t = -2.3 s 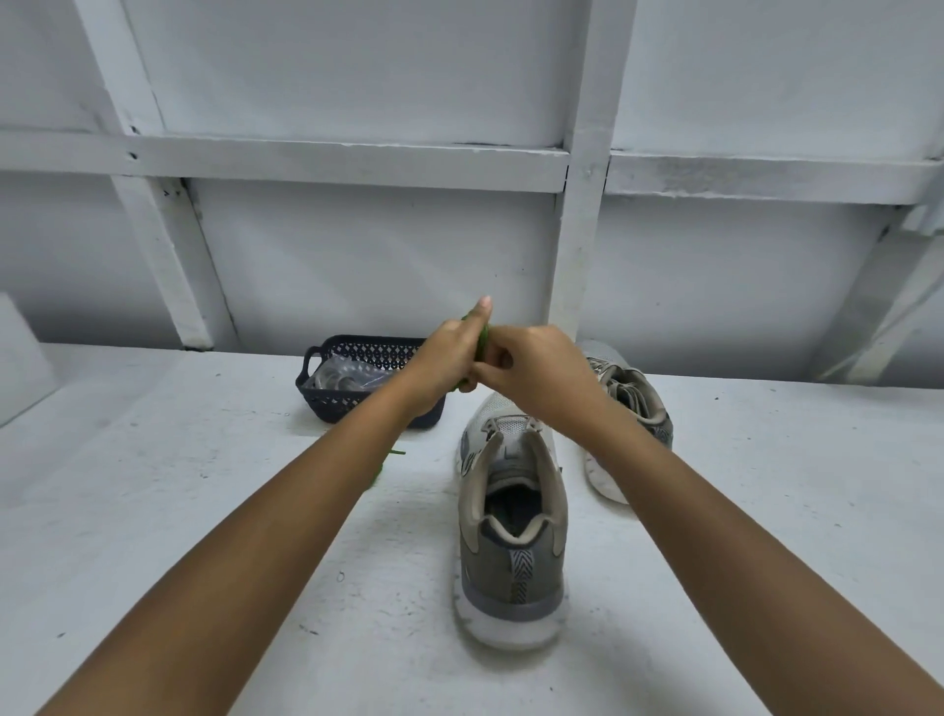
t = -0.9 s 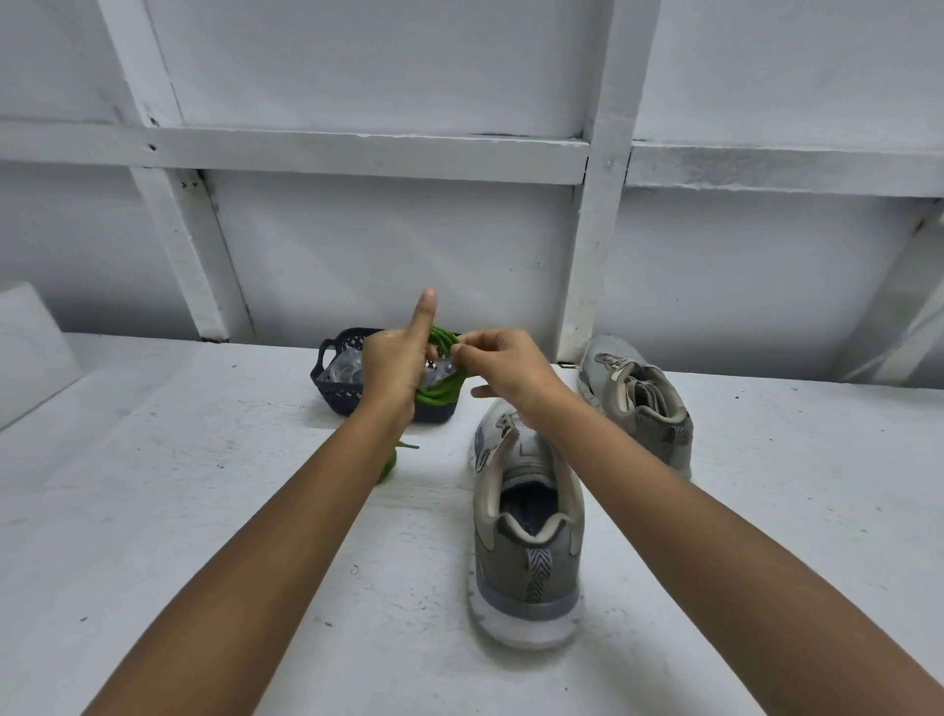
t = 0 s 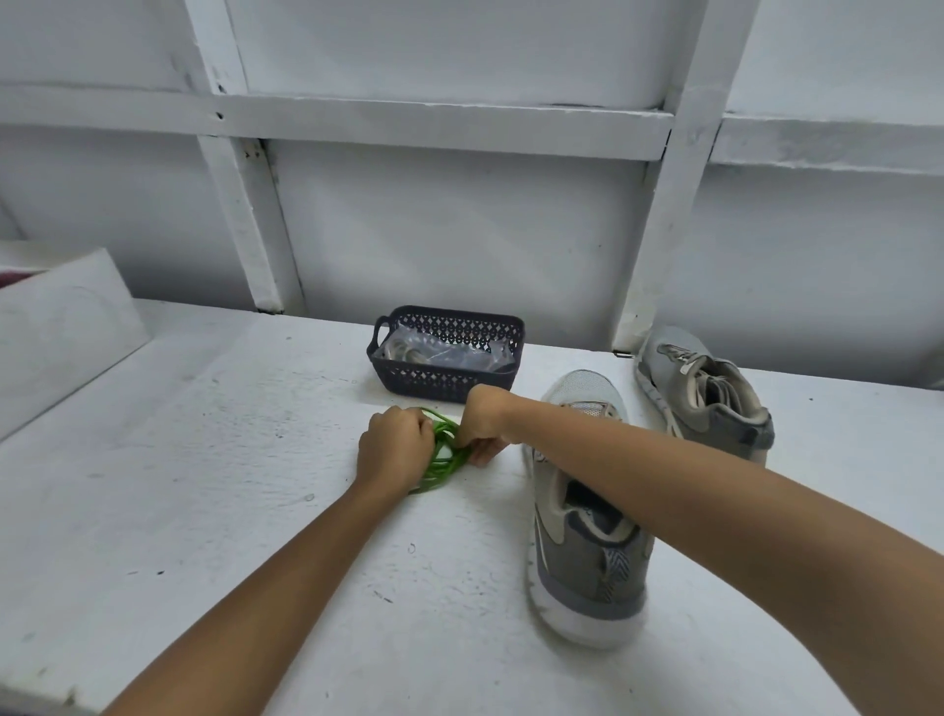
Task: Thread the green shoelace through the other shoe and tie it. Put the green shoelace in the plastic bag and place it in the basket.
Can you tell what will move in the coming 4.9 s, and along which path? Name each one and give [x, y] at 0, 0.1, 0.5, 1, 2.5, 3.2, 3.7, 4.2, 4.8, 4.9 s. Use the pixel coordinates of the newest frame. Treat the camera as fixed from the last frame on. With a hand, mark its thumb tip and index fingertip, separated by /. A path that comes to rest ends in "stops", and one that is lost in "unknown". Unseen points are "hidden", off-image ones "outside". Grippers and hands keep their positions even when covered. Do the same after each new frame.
clear plastic zip bag: [445, 351] [445, 351] [445, 351] [418, 320] [619, 290] [631, 285] [650, 284] [607, 313] [482, 320] [476, 320]
gray shoelace: [419, 354] [419, 354] hidden hidden [529, 331] [534, 290] [594, 319] [582, 336] [600, 399] [599, 400]
left hand: [423, 413]/[422, 428] [425, 415]/[424, 423] [446, 356]/[447, 362] [514, 344]/[481, 370] [500, 296]/[504, 296] [515, 220]/[515, 239] [537, 235]/[542, 254] [540, 316]/[553, 305] [432, 318]/[443, 319] [428, 320]/[437, 318]
right hand: [460, 446]/[468, 448] [459, 444]/[471, 448] [498, 341]/[500, 344] [490, 334]/[508, 343] [640, 313]/[625, 291] [656, 337]/[591, 335] [643, 338]/[598, 341] [594, 337]/[577, 346] [605, 379]/[614, 406] [605, 368]/[631, 406]

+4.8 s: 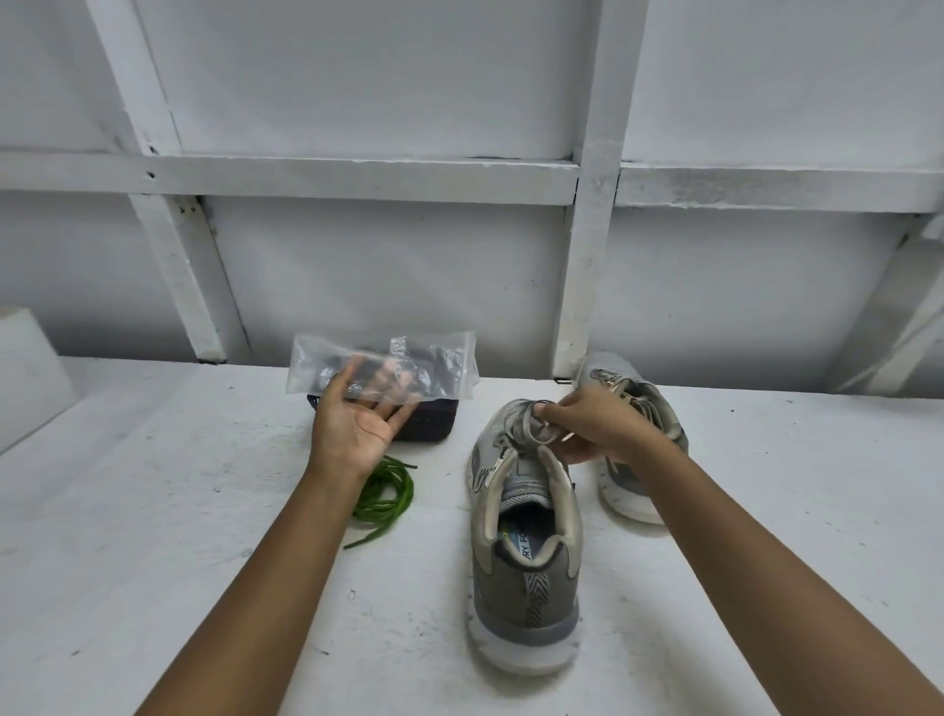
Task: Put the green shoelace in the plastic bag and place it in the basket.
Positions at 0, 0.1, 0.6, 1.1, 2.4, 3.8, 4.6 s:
green shoelace: [383, 499] [383, 499] [383, 499] [363, 502] [396, 525] [471, 372] [464, 356]
clear plastic zip bag: [383, 366] [379, 366] [340, 351] [343, 355] [358, 365] [356, 377] [423, 384]
left hand: [365, 361]/[374, 362] [361, 363]/[369, 361] [321, 347]/[326, 341] [326, 351]/[331, 347] [340, 361]/[346, 358] [337, 386]/[347, 360] [419, 401]/[444, 409]
right hand: [536, 408]/[547, 433] [534, 397]/[563, 432] [419, 508]/[379, 459] [394, 512]/[370, 470] [405, 515]/[416, 500] [479, 382]/[475, 381] [468, 318]/[472, 347]

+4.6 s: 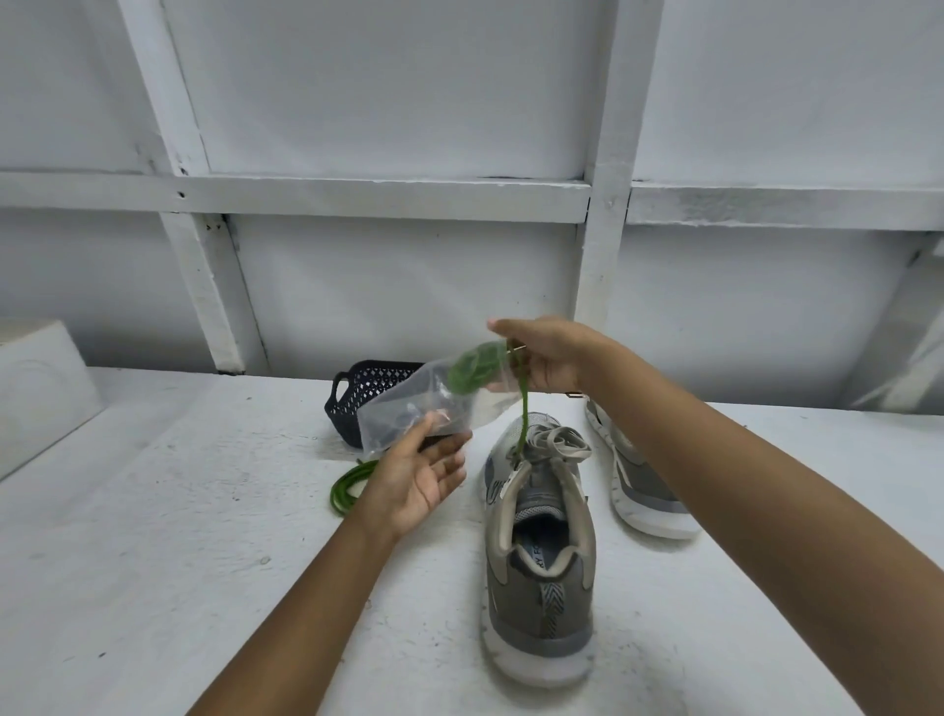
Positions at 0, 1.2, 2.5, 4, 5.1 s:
green shoelace: [481, 369] [465, 434] [444, 485] [330, 477] [366, 498]
green shoelace: [351, 489] [351, 489] [351, 489] [348, 495] [421, 347]
clear plastic zip bag: [440, 396] [473, 394] [440, 436] [332, 431] [368, 451]
left hand: [435, 413]/[459, 421] [498, 374]/[426, 324] [454, 384]/[407, 354] [328, 371]/[298, 343] [378, 390]/[341, 358]
right hand: [484, 333]/[487, 360] [514, 333]/[507, 333] [472, 363]/[464, 374] [357, 507]/[361, 500] [439, 351]/[440, 350]

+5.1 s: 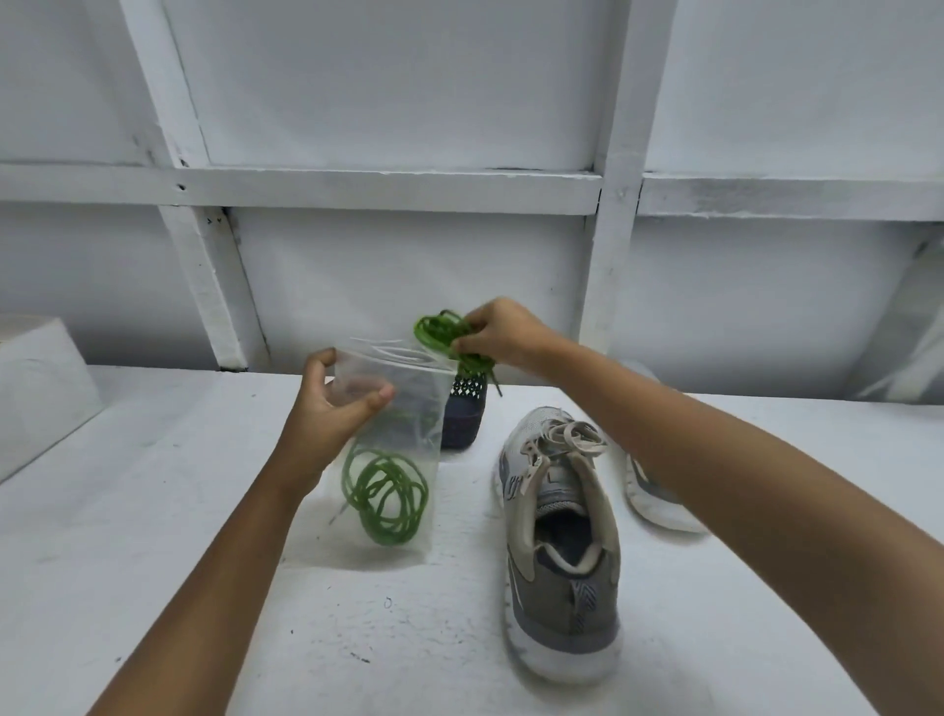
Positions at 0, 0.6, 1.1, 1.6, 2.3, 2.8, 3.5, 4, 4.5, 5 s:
green shoelace: [386, 495] [464, 494] [475, 502] [473, 510] [500, 453] [477, 454] [495, 469] [497, 469] [494, 470] [508, 479]
green shoelace: [453, 341] [461, 326] [475, 386] [468, 451] [475, 401] [464, 411] [478, 429] [481, 432] [479, 435] [489, 445]
clear plastic zip bag: [386, 447] [470, 435] [482, 448] [478, 443] [492, 391] [483, 395] [496, 411] [502, 411] [503, 411] [509, 420]
left hand: [397, 386]/[355, 354] [478, 390]/[433, 344] [503, 417]/[468, 362] [487, 401]/[459, 358] [432, 306]/[448, 312] [444, 312]/[459, 316] [431, 331]/[444, 339] [447, 333]/[452, 331] [468, 341]/[474, 356] [494, 357]/[500, 358]
right hand: [455, 345]/[454, 344] [471, 332]/[466, 320] [483, 400]/[481, 407] [461, 358]/[479, 385] [544, 319]/[535, 311] [536, 348]/[538, 353] [540, 358]/[541, 365] [524, 358]/[530, 365] [508, 364]/[513, 366] [504, 365]/[506, 370]

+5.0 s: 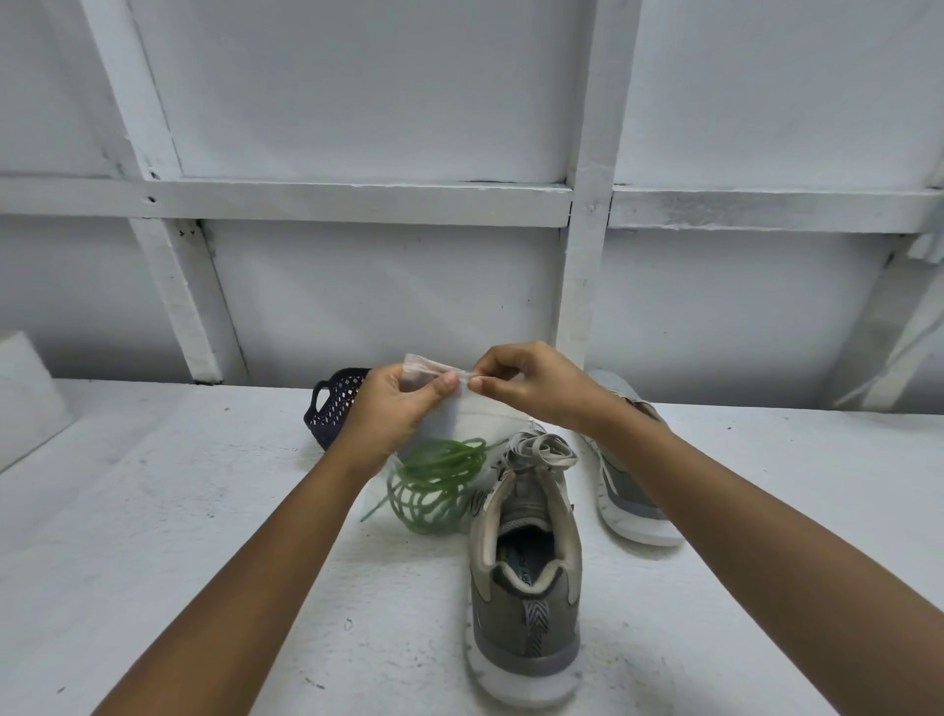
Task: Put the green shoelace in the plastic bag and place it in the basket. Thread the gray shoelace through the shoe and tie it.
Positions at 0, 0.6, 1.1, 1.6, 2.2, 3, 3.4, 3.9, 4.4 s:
green shoelace: [431, 505] [429, 490] [375, 397] [364, 372] [373, 405] stops
green shoelace: [441, 464] [436, 453] [410, 355] [394, 368] [396, 406] stops
clear plastic zip bag: [443, 441] [433, 434] [412, 338] [390, 360] [385, 394] [397, 403] stops
gray shoelace: [538, 450] [538, 450] [538, 450] [538, 450] [538, 450] [538, 450] [543, 447] [543, 427] [554, 397]
left hand: [456, 373]/[463, 373] [450, 368]/[454, 364] [294, 347]/[364, 366] [356, 363]/[323, 334] [354, 406]/[361, 395] [393, 395]/[394, 367] [531, 437]/[518, 432] [544, 446]/[545, 436] [501, 400]/[513, 398]
right hand: [467, 380]/[469, 385] [458, 373]/[465, 375] [478, 283]/[478, 291] [471, 359]/[478, 351] [443, 399]/[442, 399] [446, 379]/[454, 389] [573, 435]/[549, 427] [560, 431]/[561, 447] [568, 357]/[568, 375]

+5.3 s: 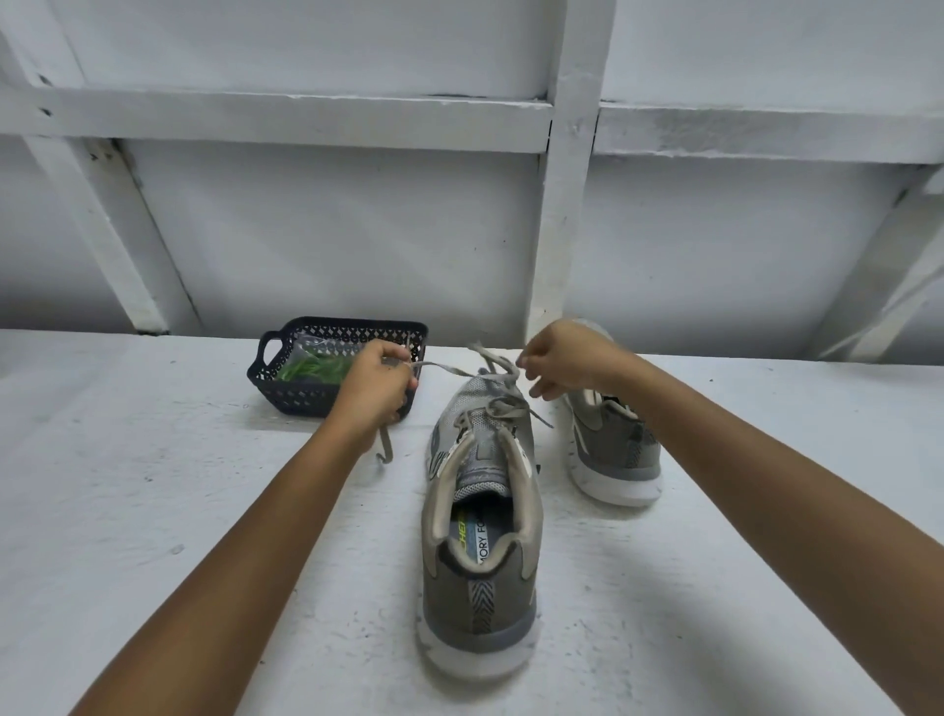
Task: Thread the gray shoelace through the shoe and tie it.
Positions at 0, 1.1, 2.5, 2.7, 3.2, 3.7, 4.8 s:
gray shoelace: [491, 384] [465, 382] [477, 385] [477, 386] [478, 384] [478, 386] [459, 388]
left hand: [399, 368]/[411, 354] [429, 351]/[440, 324] [447, 398]/[451, 399] [449, 396]/[451, 398] [459, 403]/[459, 414] [480, 402]/[451, 448] [452, 413]/[429, 441]
right hand: [531, 360]/[524, 377] [482, 353]/[469, 363] [528, 397]/[525, 391] [527, 398]/[527, 399] [527, 399]/[527, 399] [510, 397]/[512, 413] [497, 402]/[488, 397]

